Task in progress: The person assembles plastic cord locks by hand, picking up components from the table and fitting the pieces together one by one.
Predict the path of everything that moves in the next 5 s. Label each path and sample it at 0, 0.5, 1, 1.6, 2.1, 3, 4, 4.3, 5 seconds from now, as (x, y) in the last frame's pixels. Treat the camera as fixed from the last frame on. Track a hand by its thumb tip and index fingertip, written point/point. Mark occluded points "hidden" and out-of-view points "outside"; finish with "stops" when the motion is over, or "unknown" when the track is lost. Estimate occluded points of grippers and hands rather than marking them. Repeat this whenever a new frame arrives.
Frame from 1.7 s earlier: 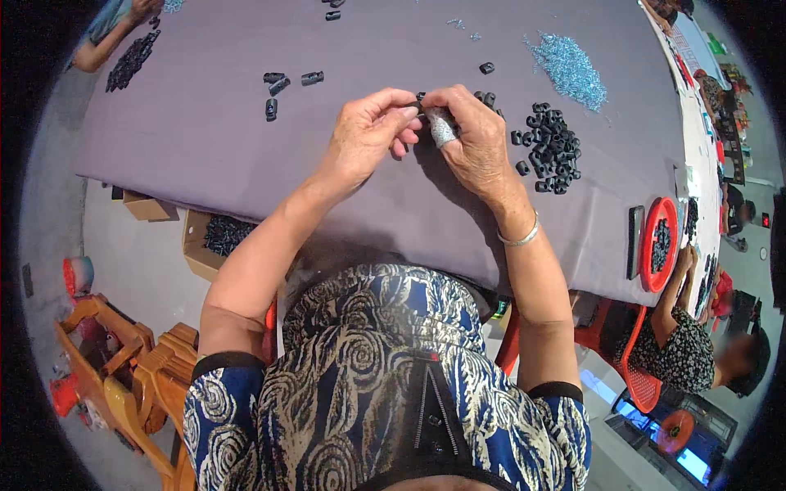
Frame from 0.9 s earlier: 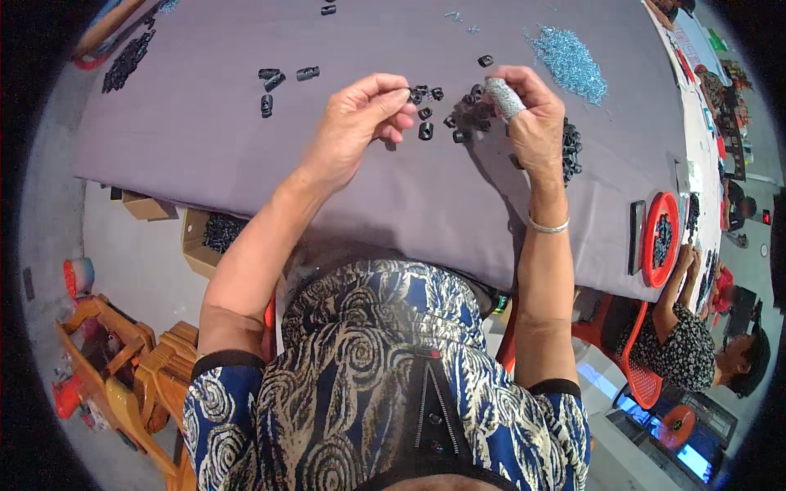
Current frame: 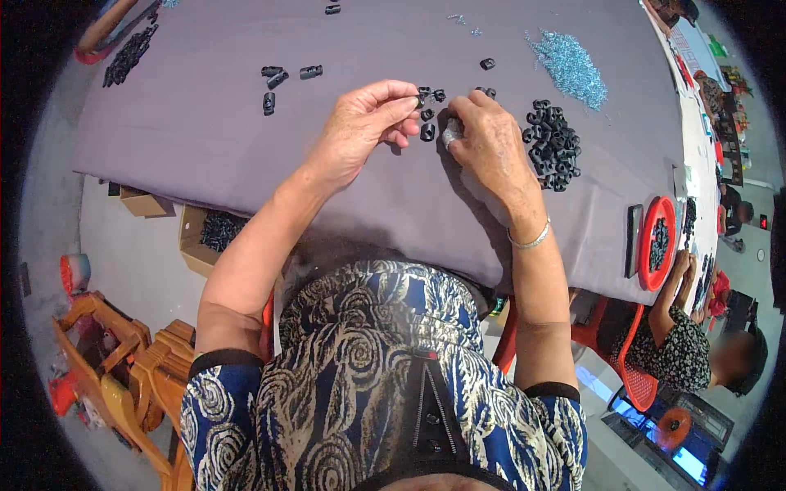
black plastic cord lock body: (419, 102) (423, 104) (425, 105) (427, 107) (433, 109) (431, 116) stops
black cord lock plunger: hidden hidden (445, 106) (449, 111) (440, 106) (437, 116) (431, 119) stops
left hand: (409, 99)/(419, 98) (413, 101)/(424, 101) (418, 104)/(426, 101) (419, 105)/(427, 102) (422, 110)/(433, 105) (421, 113)/(432, 110) (422, 120)/(431, 124) (421, 116)/(431, 116) (421, 114)/(429, 115)
right hand: (460, 133)/(460, 120) (455, 112)/(449, 100) (454, 101)/(445, 94) (461, 103)/(457, 100) (450, 101)/(449, 99) (442, 114)/(440, 111) (437, 120)/(438, 127) (437, 117)/(436, 119) (439, 124)/(435, 116)

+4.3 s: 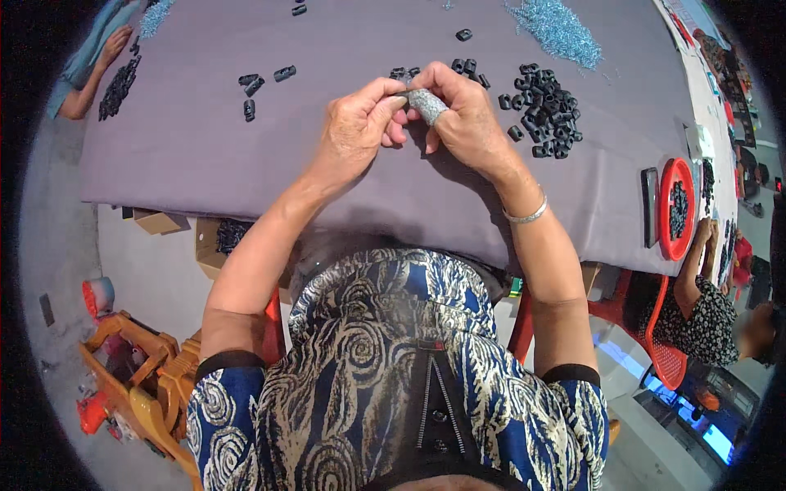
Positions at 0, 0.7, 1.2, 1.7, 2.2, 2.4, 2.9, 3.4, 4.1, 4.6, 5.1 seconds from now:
black plastic cord lock body: (404, 95) (406, 94) (405, 91) (409, 86) (426, 105) (420, 102) (407, 95) (397, 89) hidden hidden (291, 79)
left hand: (399, 97)/(411, 96) (399, 96)/(410, 96) (398, 94)/(410, 92) (399, 91)/(409, 83) (424, 117)/(440, 106) (429, 121)/(445, 99) (428, 119)/(439, 99) (393, 98)/(402, 89) (311, 76)/(316, 70) (329, 75)/(334, 62) (382, 92)/(388, 86)
right hand: (416, 96)/(415, 98) (421, 103)/(415, 96) (427, 100)/(416, 89) (432, 71)/(416, 105) (438, 97)/(441, 131) (436, 95)/(438, 128) (433, 95)/(425, 124) (417, 78)/(412, 130) (449, 73)/(455, 69) (412, 121)/(416, 103) (417, 116)/(420, 99)

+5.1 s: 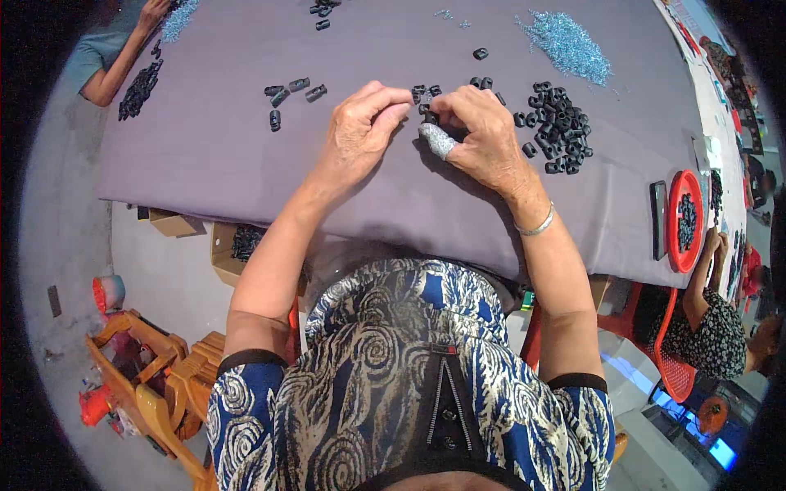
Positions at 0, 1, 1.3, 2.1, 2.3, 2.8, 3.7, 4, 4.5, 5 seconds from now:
black plastic cord lock body: (431, 119) (418, 109) (420, 109) (403, 95) (405, 96) (407, 96) (410, 98) (411, 98) (420, 103) (420, 107)
right hand: (435, 132)/(439, 116) (425, 131)/(430, 98) (422, 129)/(435, 118) (452, 110)/(435, 93) (451, 107)/(438, 95) (447, 107)/(441, 94) (446, 100)/(433, 75) (443, 99)/(438, 88) (459, 111)/(458, 99) (433, 112)/(438, 105)

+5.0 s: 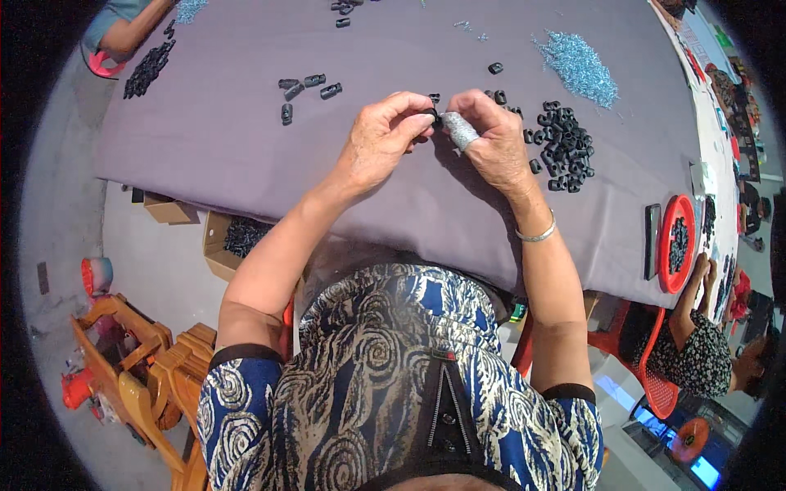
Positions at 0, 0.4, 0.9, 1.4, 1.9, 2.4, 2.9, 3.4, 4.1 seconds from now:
black plastic cord lock body: (434, 115) (443, 118) (435, 115) (432, 115) (432, 113) (431, 108) (411, 91) (416, 95) (426, 103)
left hand: (428, 117)/(434, 111) (436, 123)/(441, 115) (430, 117)/(437, 113) (427, 115)/(435, 110) (425, 112)/(435, 108) (423, 111)/(431, 105) (404, 93)/(412, 88) (409, 96)/(418, 93) (420, 105)/(427, 102)
right hand: (446, 122)/(451, 114) (460, 130)/(462, 113) (454, 132)/(449, 115) (447, 124)/(449, 111) (447, 119)/(447, 105) (455, 122)/(451, 105) (492, 104)/(491, 94) (439, 130)/(437, 116) (457, 138)/(447, 122)

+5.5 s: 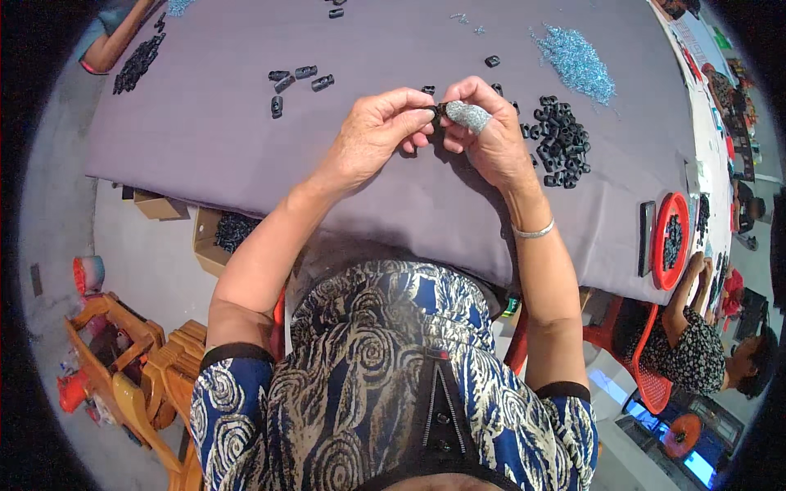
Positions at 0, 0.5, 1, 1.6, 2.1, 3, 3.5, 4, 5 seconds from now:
black plastic cord lock body: (434, 112) (433, 113) (433, 116) (437, 126) (438, 135) (433, 126) (437, 130) (435, 128) (436, 119)
black cord lock plunger: (443, 109) (442, 114) (441, 117) (443, 127) (443, 137) hidden hidden hidden hidden
left hand: (426, 112)/(436, 109) (425, 115)/(437, 112) (426, 115)/(439, 113) (431, 122)/(440, 125) (434, 132)/(441, 142) (429, 130)/(437, 133) (435, 136)/(440, 138) (433, 133)/(434, 138) (432, 124)/(438, 123)
right hand: (453, 104)/(451, 102) (449, 107)/(447, 110) (449, 109)/(446, 111) (449, 121)/(450, 124) (446, 137)/(453, 144) (439, 125)/(447, 134) (448, 131)/(453, 134) (441, 127)/(452, 135) (451, 126)/(451, 122)

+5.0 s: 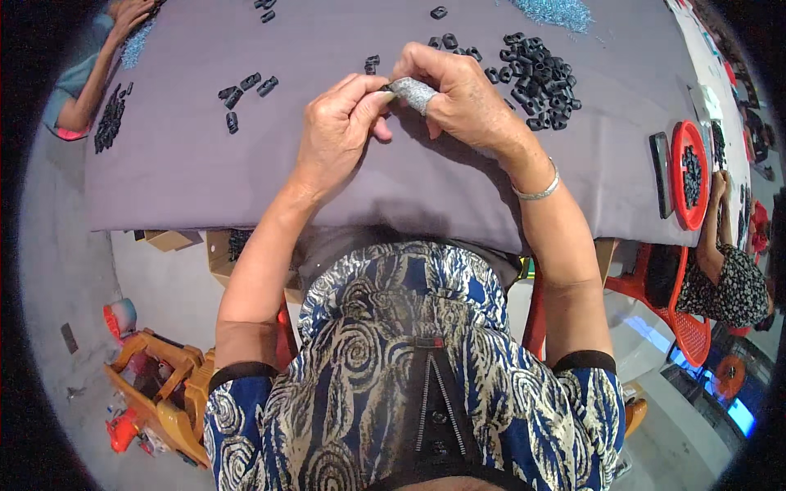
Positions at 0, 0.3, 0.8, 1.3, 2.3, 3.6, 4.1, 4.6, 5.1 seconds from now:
black plastic cord lock body: (387, 88) (389, 91) (391, 94) (395, 101) (402, 107) (395, 95) (392, 88) (399, 87) hidden
black cord lock plunger: hidden (395, 90) (397, 93) (401, 101) (407, 107) hidden hidden (407, 86) hidden
left hand: (383, 94)/(392, 92) (386, 97)/(398, 90) (386, 98)/(402, 100) (389, 103)/(406, 107) (397, 113)/(413, 118) (392, 100)/(406, 108) (387, 92)/(403, 95) (390, 94)/(399, 81) (407, 105)/(420, 90)
right hand: (404, 90)/(402, 86) (404, 88)/(406, 87) (402, 90)/(410, 93) (402, 97)/(416, 101) (413, 107)/(424, 108) (405, 96)/(410, 97) (411, 87)/(402, 88) (407, 65)/(414, 123) (416, 78)/(421, 115)

